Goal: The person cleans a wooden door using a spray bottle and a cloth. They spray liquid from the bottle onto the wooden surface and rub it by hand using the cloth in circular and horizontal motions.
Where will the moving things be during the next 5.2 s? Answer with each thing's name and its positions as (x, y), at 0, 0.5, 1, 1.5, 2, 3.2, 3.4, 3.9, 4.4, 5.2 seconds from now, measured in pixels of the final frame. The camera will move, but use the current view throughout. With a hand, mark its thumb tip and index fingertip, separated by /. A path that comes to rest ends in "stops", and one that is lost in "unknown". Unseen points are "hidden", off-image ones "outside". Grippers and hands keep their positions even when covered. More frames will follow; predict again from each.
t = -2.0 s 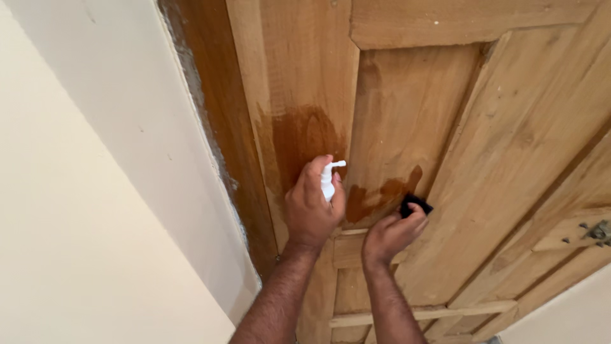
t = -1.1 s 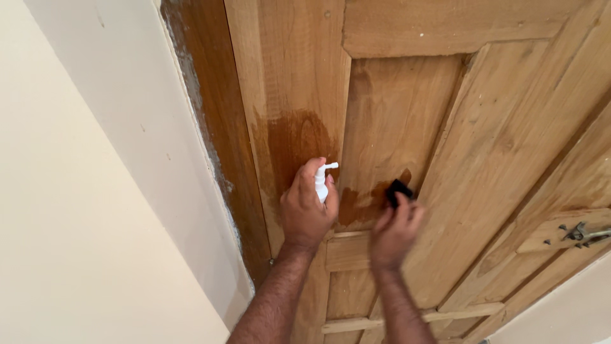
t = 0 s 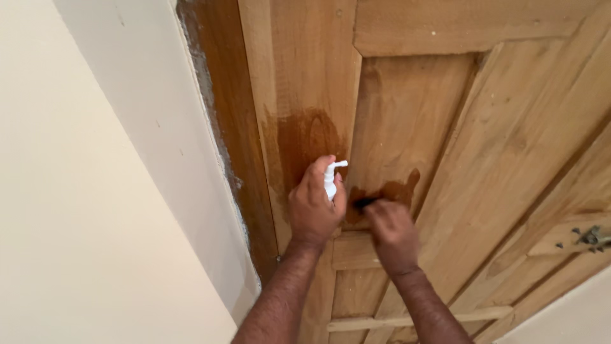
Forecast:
black cloth: (365, 204) (385, 220) (403, 212) (405, 210) (416, 192) (402, 204) (381, 179) (358, 203) (373, 206) (362, 205)
right hand: (377, 220)/(370, 206) (389, 230)/(388, 217) (409, 215)/(415, 209) (411, 216)/(415, 205) (407, 198)/(412, 185) (402, 214)/(405, 203) (383, 195)/(383, 182) (368, 220)/(368, 206) (381, 215)/(379, 205) (371, 212)/(370, 204)

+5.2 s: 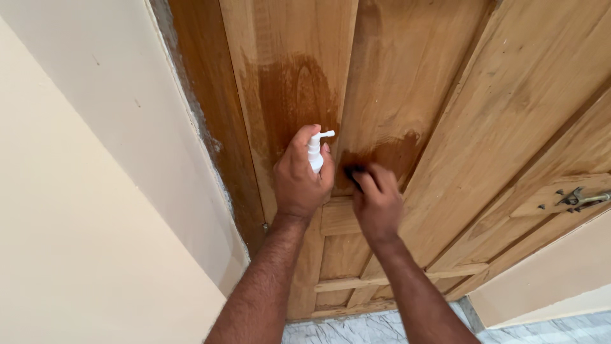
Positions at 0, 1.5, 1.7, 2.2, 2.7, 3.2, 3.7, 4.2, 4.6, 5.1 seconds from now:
black cloth: (354, 174) (337, 193) (343, 151) (341, 153) (359, 177) (345, 192) (337, 196) (359, 194) (372, 195) (372, 192)
right hand: (364, 182)/(364, 173) (346, 189)/(344, 180) (352, 155)/(353, 145) (350, 155)/(350, 144) (372, 195)/(364, 179) (346, 208)/(335, 196) (353, 198)/(343, 185) (375, 199)/(365, 184) (384, 204)/(374, 186) (387, 196)/(377, 187)

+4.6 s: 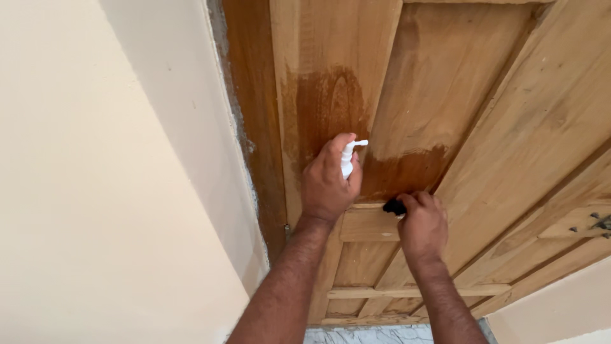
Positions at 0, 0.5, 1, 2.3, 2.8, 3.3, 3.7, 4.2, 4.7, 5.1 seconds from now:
white spray bottle: (347, 163) (347, 163) (350, 164) (394, 221) (457, 282) (444, 289) (468, 287) (490, 286) (476, 281) (439, 226)
black cloth: (395, 206) (396, 204) (421, 197) (476, 276) (494, 297) (462, 294) (474, 289) (489, 285) (485, 281) (498, 163)
left hand: (354, 153)/(348, 131) (356, 153)/(349, 132) (357, 155)/(351, 134) (407, 219)/(399, 187) (466, 283)/(464, 246) (448, 293)/(454, 260) (467, 295)/(473, 265) (490, 292)/(494, 265) (484, 276)/(482, 250) (455, 219)/(438, 196)
right hand: (407, 216)/(398, 198) (411, 209)/(402, 199) (424, 206)/(428, 195) (498, 278)/(473, 250) (506, 279)/(478, 271) (473, 284)/(465, 277) (485, 277)/(471, 271) (506, 287)/(489, 273) (493, 278)/(488, 266) (479, 178)/(494, 165)

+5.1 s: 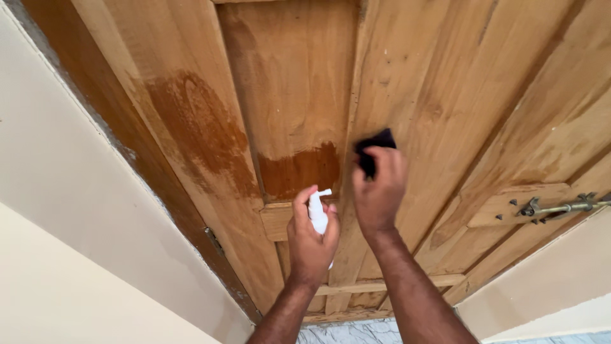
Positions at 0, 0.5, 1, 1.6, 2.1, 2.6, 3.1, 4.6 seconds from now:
white spray bottle: (318, 216) (308, 195) (309, 192) (307, 195) (298, 196) (297, 199) (298, 196) (295, 150)
black cloth: (374, 151) (360, 158) (385, 132) (363, 178) (366, 173) (380, 168) (389, 156) (357, 148)
left hand: (333, 208)/(316, 187) (322, 188)/(304, 167) (322, 185)/(304, 165) (322, 188)/(304, 167) (314, 191)/(297, 169) (312, 190)/(293, 170) (311, 189)/(294, 169) (303, 140)/(289, 121)
right hand: (362, 167)/(369, 153) (353, 174)/(352, 161) (385, 152)/(383, 139) (368, 187)/(366, 177) (363, 175)/(365, 167) (387, 175)/(380, 164) (386, 163)/(388, 154) (371, 152)/(363, 144)

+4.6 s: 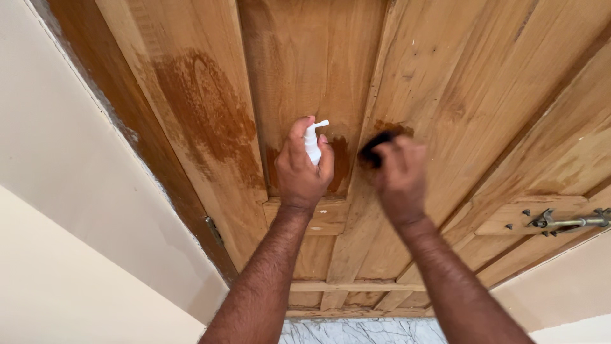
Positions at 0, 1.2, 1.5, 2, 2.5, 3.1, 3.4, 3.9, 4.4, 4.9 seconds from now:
white spray bottle: (312, 147) (314, 148) (314, 149) (315, 149) (315, 149) (316, 150) (317, 151) (371, 289) (373, 305) (332, 285)
black cloth: (375, 149) (377, 176) (361, 203) (377, 198) (393, 189) (375, 170) (394, 222) (401, 287) (403, 292) (396, 214)
left hand: (321, 138)/(308, 117) (322, 138)/(309, 118) (325, 140)/(313, 118) (324, 140)/(312, 119) (323, 140)/(310, 119) (325, 141)/(315, 119) (329, 147)/(321, 120) (380, 288)/(385, 262) (378, 308)/(381, 285) (345, 279)/(334, 252)
right hand: (389, 154)/(382, 145) (390, 185)/(382, 172) (374, 212)/(361, 200) (381, 202)/(377, 191) (405, 201)/(400, 188) (382, 175)/(379, 168) (394, 229)/(393, 217) (414, 288)/(407, 278) (419, 293)/(407, 278) (395, 210)/(407, 204)

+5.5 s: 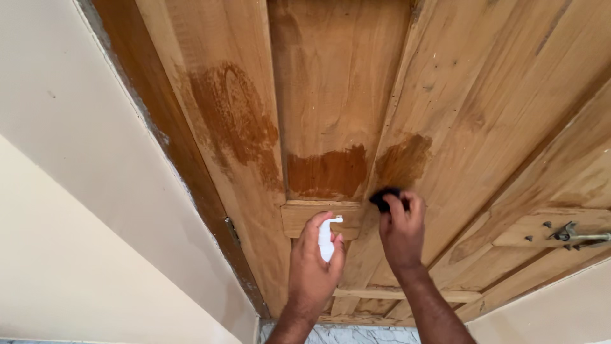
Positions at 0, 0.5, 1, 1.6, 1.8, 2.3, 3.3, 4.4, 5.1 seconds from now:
white spray bottle: (326, 243) (344, 230) (345, 228) (344, 222) (344, 219) (340, 219) (347, 226) (332, 225) (342, 224)
black cloth: (385, 199) (389, 183) (371, 184) (367, 214) (391, 183) (384, 177) (383, 192) (392, 212) (384, 174)
left hand: (339, 237)/(328, 212) (357, 227)/(346, 201) (360, 221)/(348, 195) (359, 217)/(346, 192) (357, 215)/(346, 190) (353, 213)/(341, 190) (360, 218)/(349, 195) (346, 217)/(334, 196) (355, 215)/(344, 193)
right hand: (388, 210)/(387, 195) (398, 195)/(395, 182) (370, 195)/(370, 182) (382, 226)/(370, 213) (405, 200)/(397, 182) (391, 190)/(388, 175) (396, 208)/(385, 192) (407, 229)/(396, 216) (394, 188)/(387, 173)

